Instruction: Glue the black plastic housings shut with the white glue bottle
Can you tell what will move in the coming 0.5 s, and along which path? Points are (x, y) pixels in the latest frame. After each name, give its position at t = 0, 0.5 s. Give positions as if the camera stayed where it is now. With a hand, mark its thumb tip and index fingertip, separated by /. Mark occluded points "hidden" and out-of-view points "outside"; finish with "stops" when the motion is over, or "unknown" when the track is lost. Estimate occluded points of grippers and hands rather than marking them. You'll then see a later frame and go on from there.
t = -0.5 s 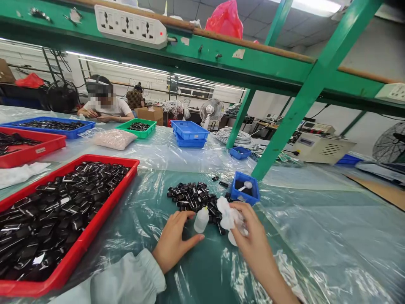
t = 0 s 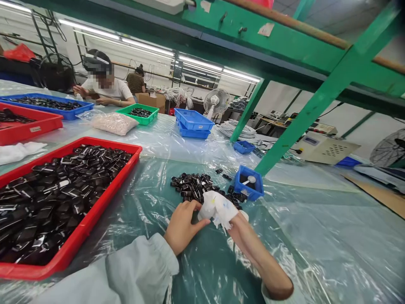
white wiping tissue: (219, 208) (217, 216)
right hand: (223, 206)/(215, 201) (211, 214)/(208, 195)

